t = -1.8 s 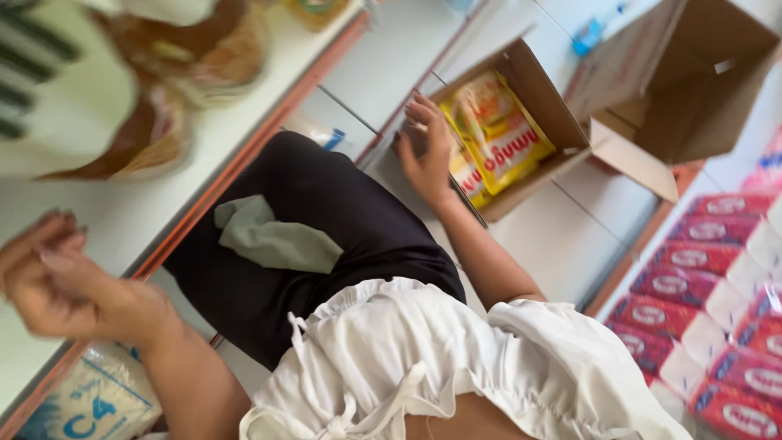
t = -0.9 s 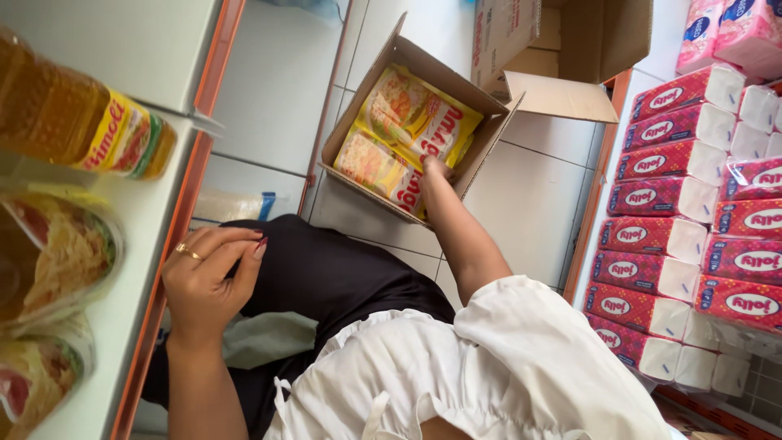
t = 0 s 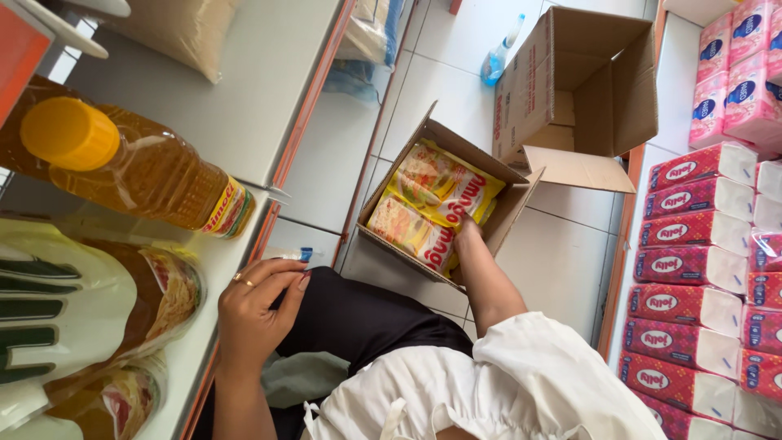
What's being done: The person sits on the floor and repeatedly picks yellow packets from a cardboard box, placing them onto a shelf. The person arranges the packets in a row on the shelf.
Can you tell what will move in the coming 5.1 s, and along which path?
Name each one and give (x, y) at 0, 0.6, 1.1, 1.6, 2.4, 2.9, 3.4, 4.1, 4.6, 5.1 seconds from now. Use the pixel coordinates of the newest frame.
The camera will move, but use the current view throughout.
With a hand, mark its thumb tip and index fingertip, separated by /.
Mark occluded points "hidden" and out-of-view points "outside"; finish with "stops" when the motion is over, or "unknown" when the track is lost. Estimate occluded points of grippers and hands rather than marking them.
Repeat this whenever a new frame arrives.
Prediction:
yellow Amago cooking oil pouch: (446, 186) (446, 188) (438, 186) (441, 206) (324, 424) outside outside outside outside outside
left hand: (303, 274)/(300, 271) (287, 267)/(286, 265) (277, 264)/(277, 265) (279, 273)/(277, 272) (307, 361)/(293, 330) outside outside outside outside outside
right hand: (461, 203)/(457, 210) (453, 203)/(439, 214) (457, 199)/(450, 210) (454, 156)/(447, 168) (375, 421)/(358, 401) outside outside/(138, 416) outside outside outside

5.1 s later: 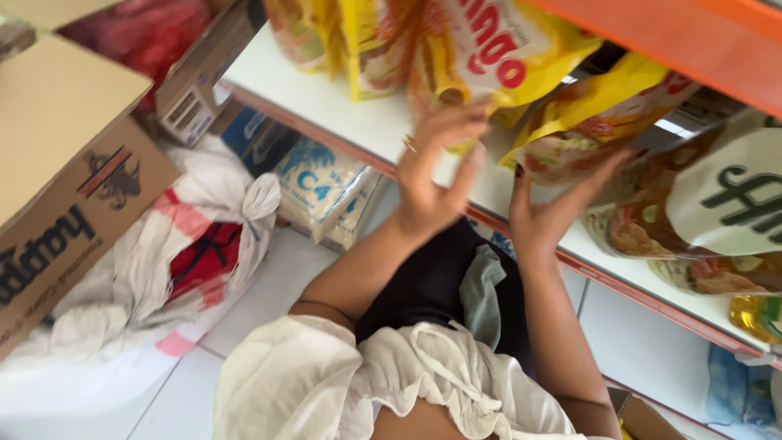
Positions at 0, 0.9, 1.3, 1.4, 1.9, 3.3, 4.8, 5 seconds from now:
yellow Amago cooking oil pouch: (593, 120) (599, 133) (583, 122) (578, 116) (582, 112) (576, 118) (594, 102) (594, 102)
yellow Amago cooking oil pouch: (489, 64) (494, 77) (496, 74) (492, 77) (496, 77) (499, 80) (446, 116) (422, 114)
left hand: (477, 149)/(478, 129) (466, 141)/(436, 94) (469, 144)/(434, 95) (469, 144)/(434, 95) (466, 144)/(437, 96) (484, 149)/(434, 82) (438, 193)/(398, 137) (441, 182)/(378, 135)
right hand: (524, 172)/(619, 159) (534, 162)/(632, 151) (527, 150)/(647, 123) (534, 150)/(644, 109) (579, 129)/(632, 90) (630, 95)/(637, 89) (488, 107)/(491, 81) (456, 83)/(456, 48)

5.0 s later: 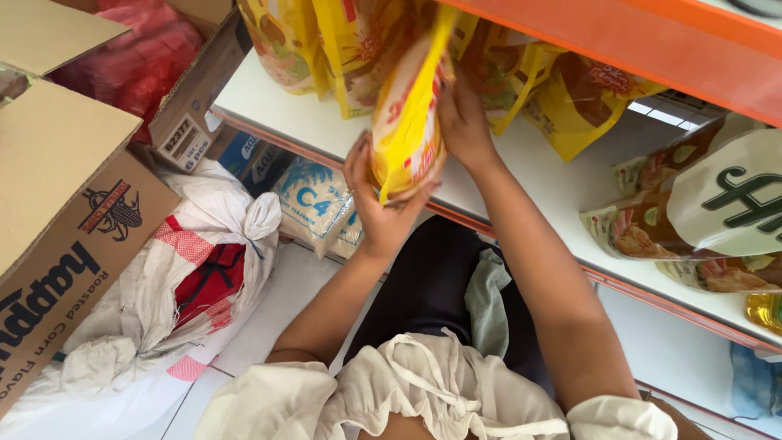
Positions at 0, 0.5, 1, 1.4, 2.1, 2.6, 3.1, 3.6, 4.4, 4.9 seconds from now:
yellow Amago cooking oil pouch: (409, 116) (420, 62) (418, 70) (412, 72) (410, 60) (433, 48) (431, 68) (429, 73) (433, 71) (433, 53)
left hand: (436, 182)/(368, 141) (433, 123)/(376, 72) (357, 63)/(288, 21) (362, 44)/(315, 3) (398, 137)/(366, 75) (440, 137)/(398, 79) (440, 148)/(381, 87) (453, 139)/(384, 89) (441, 144)/(383, 86) (438, 142)/(382, 80)
right hand: (443, 83)/(440, 49) (445, 91)/(461, 42) (379, 148)/(456, 59) (375, 146)/(454, 68) (375, 138)/(444, 54) (428, 135)/(449, 58) (424, 172)/(469, 90) (445, 202)/(455, 151) (484, 89)/(493, 46) outside

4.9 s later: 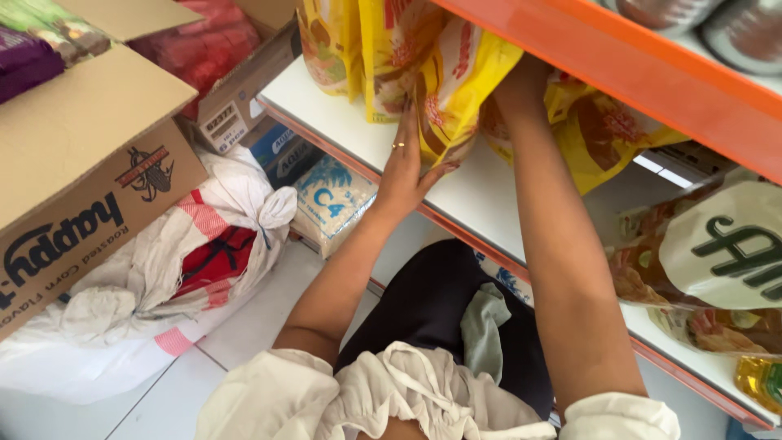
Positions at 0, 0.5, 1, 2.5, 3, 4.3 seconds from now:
yellow Amago cooking oil pouch: (462, 88) (449, 86) (475, 81) (474, 96) (435, 94) (428, 96)
left hand: (453, 167)/(411, 104) (447, 171)/(399, 91) (372, 48)/(318, 9) (471, 190)/(410, 111) (424, 138)/(397, 96) (451, 130)/(401, 87)
right hand: (509, 28)/(523, 0) (481, 91)/(496, 53) (422, 164)/(495, 111) (421, 173)/(475, 124) (411, 196)/(472, 124) (412, 166)/(458, 101)

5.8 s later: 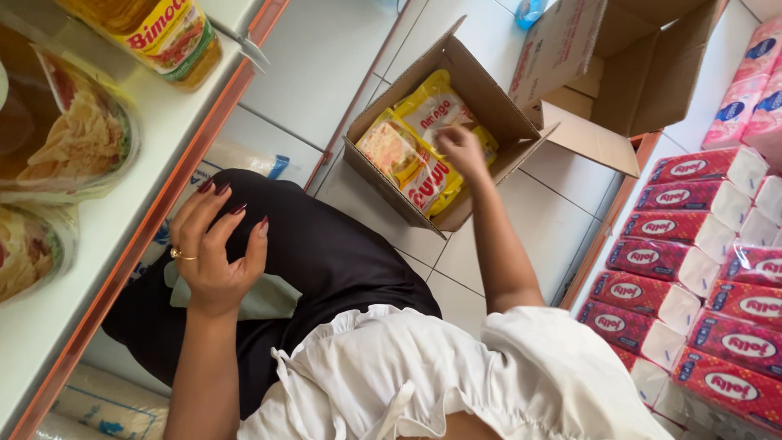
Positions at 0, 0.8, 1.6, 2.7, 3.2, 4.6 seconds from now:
yellow Amago cooking oil pouch: (408, 161) (403, 167) (402, 169) (405, 175) (408, 170) (124, 414)
left hand: (263, 214)/(243, 209) (255, 199)/(240, 191) (291, 191)/(284, 178) (308, 200)/(308, 191) (296, 203)/(297, 194) (221, 375)/(244, 262)
right hand: (440, 137)/(438, 131) (432, 163)/(459, 166) (429, 163)/(450, 158) (429, 160)/(431, 152) (433, 141)/(440, 147) outside

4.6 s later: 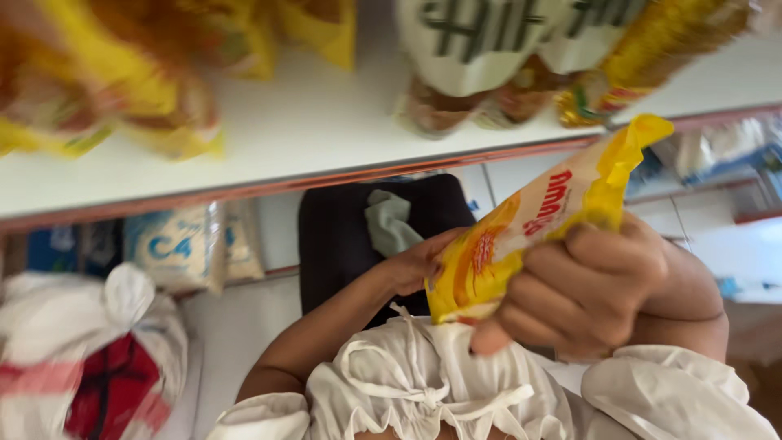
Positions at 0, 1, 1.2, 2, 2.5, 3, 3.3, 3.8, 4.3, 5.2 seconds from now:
yellow Amago cooking oil pouch: (538, 226) (338, 52) (318, 24) (303, 31) (298, 22) (196, 8) (185, 17) (192, 34) (202, 37) (231, 61)
left hand: (441, 271)/(483, 232) (345, 169)/(291, 115) (326, 133)/(270, 88) (332, 121)/(291, 86) (366, 118)/(243, 14) (266, 90)/(179, 47) (250, 106)/(165, 68) (268, 115)/(160, 81) (271, 124)/(180, 103) (313, 150)/(306, 144)
right hand: (465, 318)/(560, 304) (341, 139)/(331, 100) (329, 83)/(323, 33) (355, 79)/(357, 34) (326, 160)/(301, 110) (238, 136)/(263, 19) (247, 147)/(258, 37) (264, 164)/(263, 42) (284, 163)/(276, 71) (388, 169)/(383, 150)

